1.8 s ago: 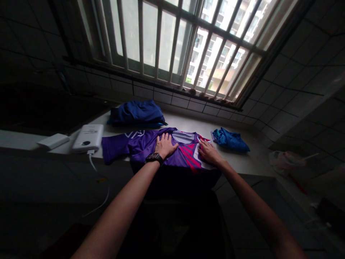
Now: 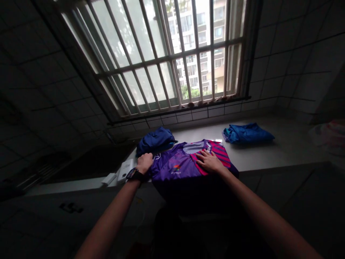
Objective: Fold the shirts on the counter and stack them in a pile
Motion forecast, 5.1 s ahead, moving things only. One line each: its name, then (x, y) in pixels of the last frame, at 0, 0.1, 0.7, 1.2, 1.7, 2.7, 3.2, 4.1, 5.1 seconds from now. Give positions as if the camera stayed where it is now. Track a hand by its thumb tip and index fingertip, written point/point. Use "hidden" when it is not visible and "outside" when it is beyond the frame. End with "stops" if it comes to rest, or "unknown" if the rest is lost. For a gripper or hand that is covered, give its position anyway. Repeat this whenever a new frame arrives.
purple shirt with pink striped sleeve: (190, 171) (189, 171) (189, 172) (194, 173) (197, 172) (197, 174) (194, 173) (194, 172) (189, 147)
left hand: (157, 160)/(154, 161) (151, 166)/(147, 164) (154, 155)/(145, 156) (174, 145)/(176, 138) (191, 171)/(192, 160) (191, 164)/(192, 157) (185, 160)/(188, 155) (177, 158)/(177, 154) (164, 129)/(166, 128)
right hand: (196, 161)/(195, 154) (196, 161)/(195, 155) (196, 161)/(195, 154) (196, 160)/(195, 154) (196, 160)/(196, 152) (197, 159)/(197, 150) (197, 160)/(195, 158) (201, 157)/(197, 158) (203, 123)/(201, 118)

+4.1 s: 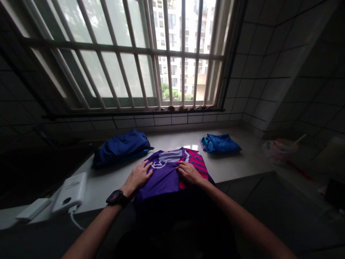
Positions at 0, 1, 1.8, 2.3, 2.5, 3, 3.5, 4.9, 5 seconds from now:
purple shirt with pink striped sleeve: (171, 186) (162, 152) (170, 169) (172, 173) (168, 173) (174, 166) (172, 169) (171, 169) (168, 170)
left hand: (152, 169)/(152, 164) (139, 137)/(141, 136) (136, 188)/(147, 181) (147, 190)/(151, 180) (147, 191)/(147, 181) (155, 205)/(156, 187) (140, 206)/(154, 198) (161, 194)/(159, 184) (162, 199)/(160, 188)
right hand: (180, 169)/(175, 170) (184, 134)/(183, 128) (202, 174)/(201, 173) (200, 181)/(202, 171) (194, 174)/(194, 165) (179, 180)/(176, 169) (187, 196)/(179, 192) (180, 202)/(174, 184) (185, 210)/(173, 188)

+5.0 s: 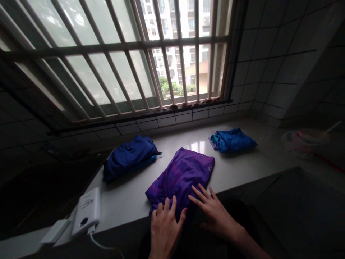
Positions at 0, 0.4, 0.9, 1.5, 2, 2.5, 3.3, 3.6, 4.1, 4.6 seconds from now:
purple shirt with pink striped sleeve: (181, 180) (181, 187) (185, 172) (151, 135) (132, 150) (132, 147) (126, 151) stops
blue Yantai marathon shirt: (233, 140) (233, 140) (233, 140) (233, 140) (233, 140) (233, 140) (233, 140) (233, 140) (219, 123) (180, 130)
left hand: (179, 208)/(174, 196) (157, 213)/(171, 201) (175, 167)/(162, 164) (140, 130)/(136, 126) (134, 148)/(131, 144) (142, 149)/(141, 148) (175, 184)/(175, 182) (175, 184)/(175, 182) (175, 184)/(175, 182) (177, 184)/(170, 169)
right hand: (204, 217)/(189, 195) (200, 207)/(191, 207) (199, 168)/(199, 159) (200, 171)/(200, 163) (201, 172)/(200, 165) (200, 171)/(199, 166) (205, 158)/(202, 157) (224, 138)/(224, 137) (219, 87)/(216, 90) (199, 46)/(192, 52)

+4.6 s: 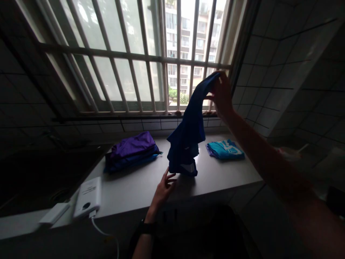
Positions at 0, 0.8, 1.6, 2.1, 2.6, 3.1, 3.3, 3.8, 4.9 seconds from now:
blue Yantai marathon shirt: (188, 133) (186, 173) (198, 173) (195, 182) (189, 195) (195, 190) (194, 184) (190, 186) (188, 186)
left hand: (176, 181)/(170, 168) (176, 183)/(168, 169) (182, 192)/(183, 182) (167, 175)/(169, 179) (163, 176)/(167, 177) (164, 173)/(165, 176) (163, 160)/(162, 161) (179, 184)/(178, 174) (179, 172)/(179, 163)
right hand: (212, 76)/(206, 78) (196, 181)/(190, 178) (203, 156)/(202, 159) (201, 172)/(195, 161) (202, 166)/(201, 166) (202, 156)/(200, 154) (204, 148)/(203, 147) (195, 167)/(193, 159) (204, 165)/(202, 159)

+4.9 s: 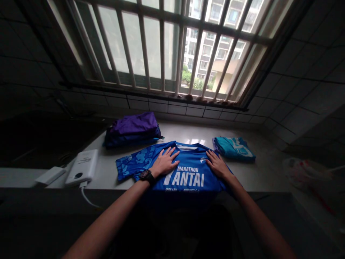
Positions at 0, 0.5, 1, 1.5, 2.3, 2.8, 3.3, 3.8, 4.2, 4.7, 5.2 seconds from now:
blue Yantai marathon shirt: (183, 177) (182, 176) (183, 176) (181, 178) (178, 175) (176, 177) (178, 178) (178, 176) (179, 175) (178, 176) (177, 178)
right hand: (206, 160)/(205, 152) (228, 171)/(231, 169) (231, 166)/(232, 164) (222, 149)/(217, 143) (188, 159)/(190, 150) (190, 161)/(193, 153) (190, 162)/(193, 153) (190, 161)/(193, 153) (190, 161)/(193, 153) (192, 162)/(193, 155) (196, 155)/(197, 148)

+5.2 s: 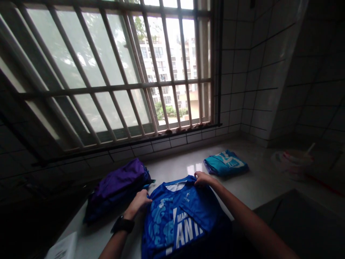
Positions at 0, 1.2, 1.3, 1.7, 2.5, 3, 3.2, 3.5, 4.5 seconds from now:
blue Yantai marathon shirt: (183, 223) (184, 217) (186, 211) (188, 214) (188, 213) (185, 215) (185, 215) (187, 205) (185, 204)
left hand: (149, 200)/(149, 199) (149, 235)/(156, 220) (149, 227)/(156, 217) (145, 247)/(154, 235) (164, 228)/(163, 213) (163, 218)/(161, 203) (163, 212)/(158, 200) (168, 212)/(158, 207) (168, 255)/(166, 223)
right hand: (195, 185)/(193, 177) (221, 202)/(215, 202) (220, 196)/(215, 195) (236, 213)/(226, 205) (220, 179)/(218, 179) (210, 212)/(209, 197) (204, 195)/(202, 185) (198, 179)/(194, 173) (199, 231)/(189, 212)

